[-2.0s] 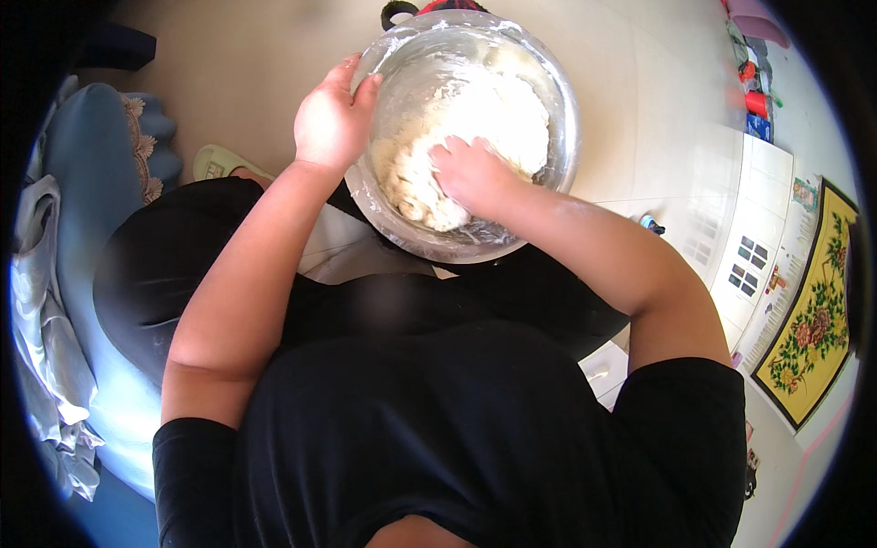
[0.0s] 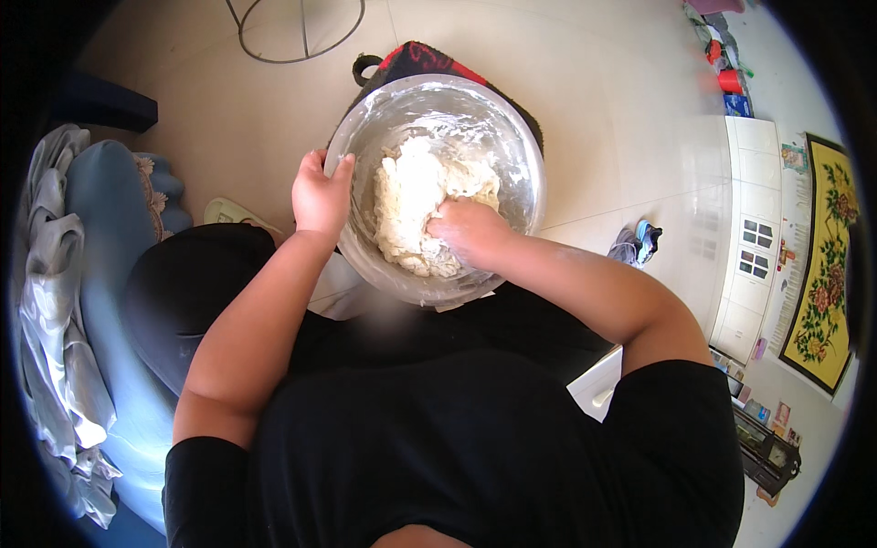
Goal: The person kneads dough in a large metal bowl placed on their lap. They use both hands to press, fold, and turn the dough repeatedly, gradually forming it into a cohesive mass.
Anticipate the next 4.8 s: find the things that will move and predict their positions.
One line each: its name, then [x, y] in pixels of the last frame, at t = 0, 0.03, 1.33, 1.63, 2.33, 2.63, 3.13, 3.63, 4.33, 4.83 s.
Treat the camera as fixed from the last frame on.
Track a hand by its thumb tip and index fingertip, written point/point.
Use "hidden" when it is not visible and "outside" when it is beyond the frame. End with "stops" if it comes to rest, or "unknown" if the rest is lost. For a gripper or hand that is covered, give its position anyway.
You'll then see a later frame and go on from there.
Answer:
right hand: [455, 239]/[448, 236] [451, 235]/[447, 234] [373, 164]/[375, 161] [457, 95]/[447, 96] [385, 114]/[377, 114] [393, 124]/[383, 124] [407, 116]/[411, 118] [384, 208]/[376, 169] [416, 185]/[405, 181] [455, 156]/[445, 154]

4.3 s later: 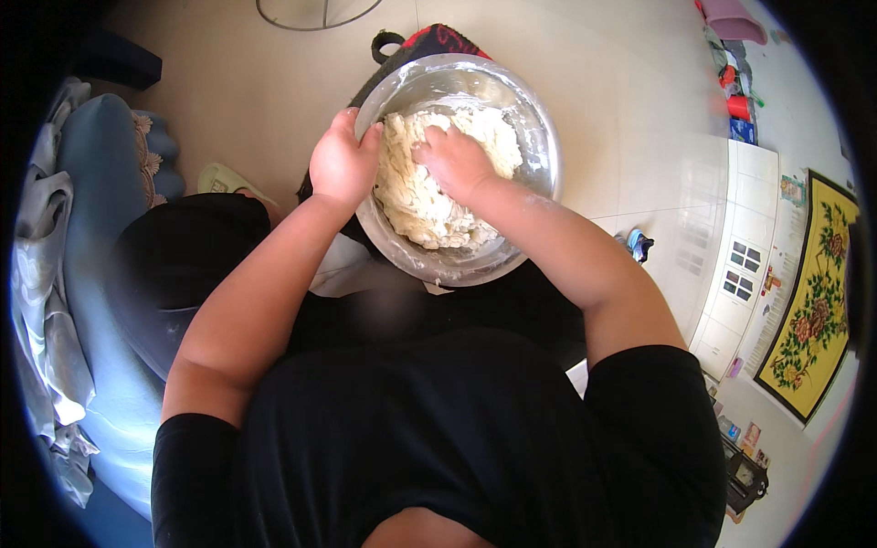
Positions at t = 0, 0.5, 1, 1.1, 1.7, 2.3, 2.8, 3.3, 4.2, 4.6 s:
white dough: [441, 177] [441, 181] [444, 189] [442, 189] [444, 193] [444, 193] [448, 184] [437, 196] [447, 183] [446, 190]
right hand: [435, 166]/[424, 160] [485, 141]/[472, 138] [377, 182]/[375, 181] [386, 157]/[381, 158] [377, 173]/[381, 176] [407, 139]/[412, 138] [491, 130]/[487, 128] [447, 223]/[439, 199] [514, 151]/[507, 141] [405, 144]/[410, 129]

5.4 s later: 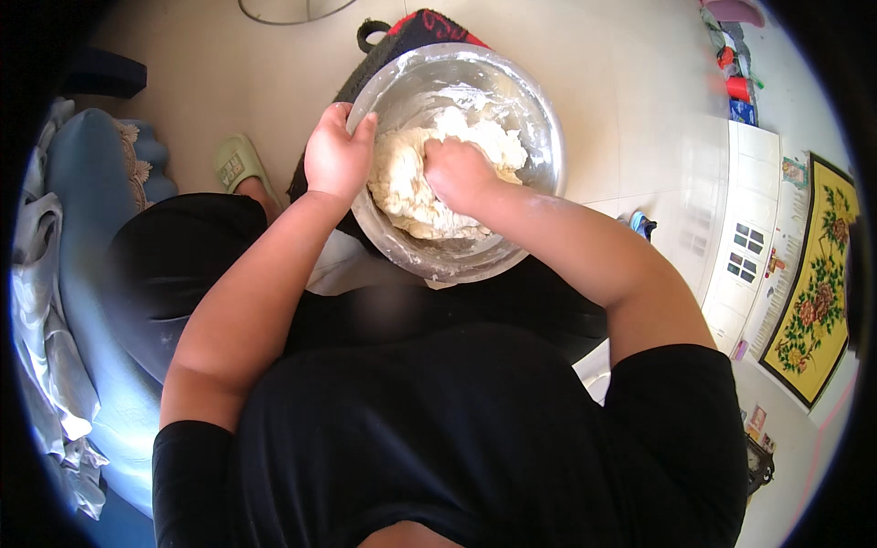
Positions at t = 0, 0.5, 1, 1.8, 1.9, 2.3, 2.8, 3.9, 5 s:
large metal bowl: [455, 162] [458, 157] [460, 160] [421, 180] [426, 181] [426, 180] [430, 181] [428, 177] [422, 177]
white dough: [438, 178] [447, 185] [453, 172] [422, 183] [427, 186] [451, 210] [415, 190] [429, 178] [407, 190]
left hand: [372, 115]/[356, 113] [376, 110]/[353, 100] [380, 116]/[360, 103] [358, 97]/[332, 90] [360, 96]/[336, 95] [359, 97]/[335, 103] [359, 98]/[337, 105] [355, 102]/[333, 94] [355, 108]/[337, 107]
right hand: [440, 174]/[439, 169] [493, 225]/[481, 188] [471, 102]/[471, 106] [375, 166]/[375, 138] [381, 156]/[377, 131] [466, 241]/[458, 211] [383, 174]/[385, 177] [476, 125]/[469, 130] [412, 199]/[410, 199]

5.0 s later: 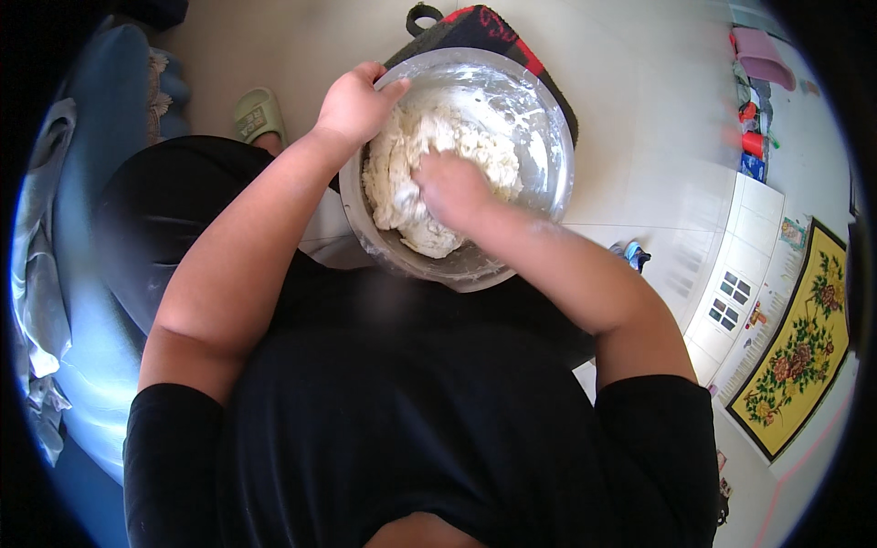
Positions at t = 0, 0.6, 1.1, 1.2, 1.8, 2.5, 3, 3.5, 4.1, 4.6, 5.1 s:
large metal bowl: [456, 169] [461, 164] [458, 163] [464, 163] [460, 159] [464, 157] [466, 161] [467, 158] [468, 152] stops
white dough: [436, 178] [443, 175] [430, 190] [439, 176] [434, 188] [435, 187] [440, 182] [470, 196] [450, 157] [470, 160] [470, 160]
left hand: [406, 85]/[385, 80] [412, 79]/[391, 71] [410, 81]/[388, 69] [411, 81]/[390, 70] [398, 82]/[381, 70] [404, 67]/[387, 85] [414, 72]/[390, 86] [416, 68]/[391, 84] [412, 64]/[387, 67] [504, 155]/[494, 167] [509, 122]/[510, 129]
right hand: [439, 188]/[436, 187] [515, 156]/[508, 137] [406, 136]/[396, 133] [459, 102]/[447, 101] [402, 126]/[396, 125] [394, 137]/[391, 131] [409, 112]/[427, 109] [500, 231]/[486, 214] [451, 159]/[438, 144] [613, 151]/[571, 107] [577, 150]/[553, 116]

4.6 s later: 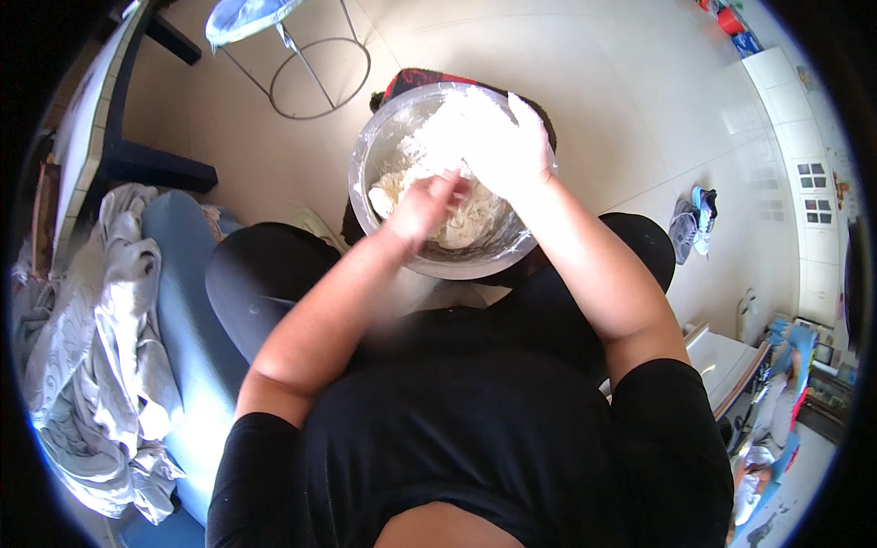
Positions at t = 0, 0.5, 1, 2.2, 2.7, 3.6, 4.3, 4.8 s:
left hand: [453, 164]/[463, 180] [460, 142]/[470, 147] [464, 146]/[474, 158] [422, 126]/[476, 164] [425, 133]/[494, 181] [455, 151]/[477, 162] [402, 130]/[462, 149] [485, 173]/[468, 148]
right hand: [519, 103]/[466, 99] [502, 124]/[468, 114] [509, 130]/[463, 126] [459, 172]/[453, 150] [466, 159]/[462, 147] [465, 151]/[445, 147] [443, 170]/[424, 174] [476, 140]/[445, 138]

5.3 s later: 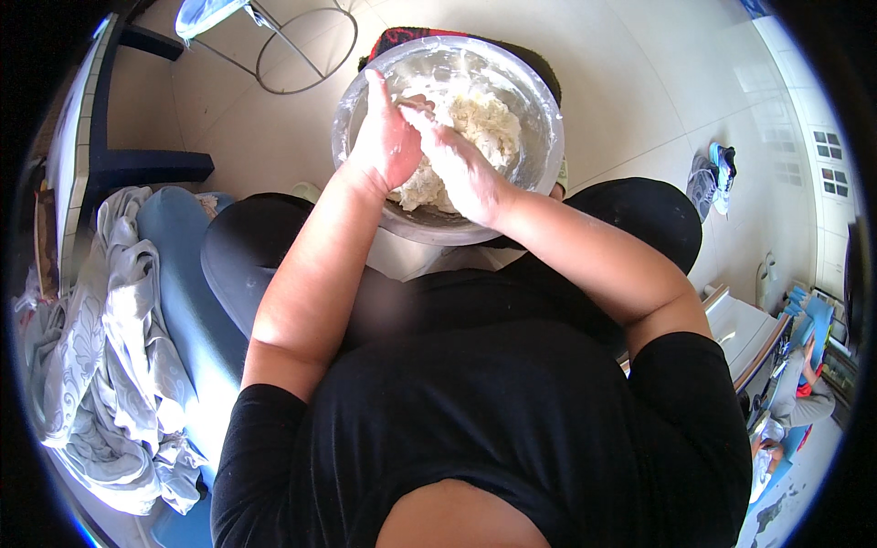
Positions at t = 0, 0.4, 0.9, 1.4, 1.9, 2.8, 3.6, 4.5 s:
large metal bowl: [448, 140] [448, 140] [448, 140] [448, 140] [448, 140] [465, 141] [472, 141] [474, 138]
white dough: [444, 147] [444, 147] [444, 147] [444, 147] [444, 147] [447, 149] [448, 161] [464, 149]
left hand: [371, 71]/[441, 94] [361, 80]/[446, 96] [412, 89]/[475, 128] [379, 78]/[418, 98] [361, 72]/[428, 86] [373, 108]/[364, 105] [376, 118]/[371, 120] [379, 120]/[363, 112]
right hand: [425, 139]/[404, 118] [418, 123]/[411, 120] [439, 101]/[437, 127] [461, 122]/[465, 110] [443, 131]/[438, 100] [429, 108]/[435, 116] [469, 164]/[465, 164] [479, 67]/[469, 74]

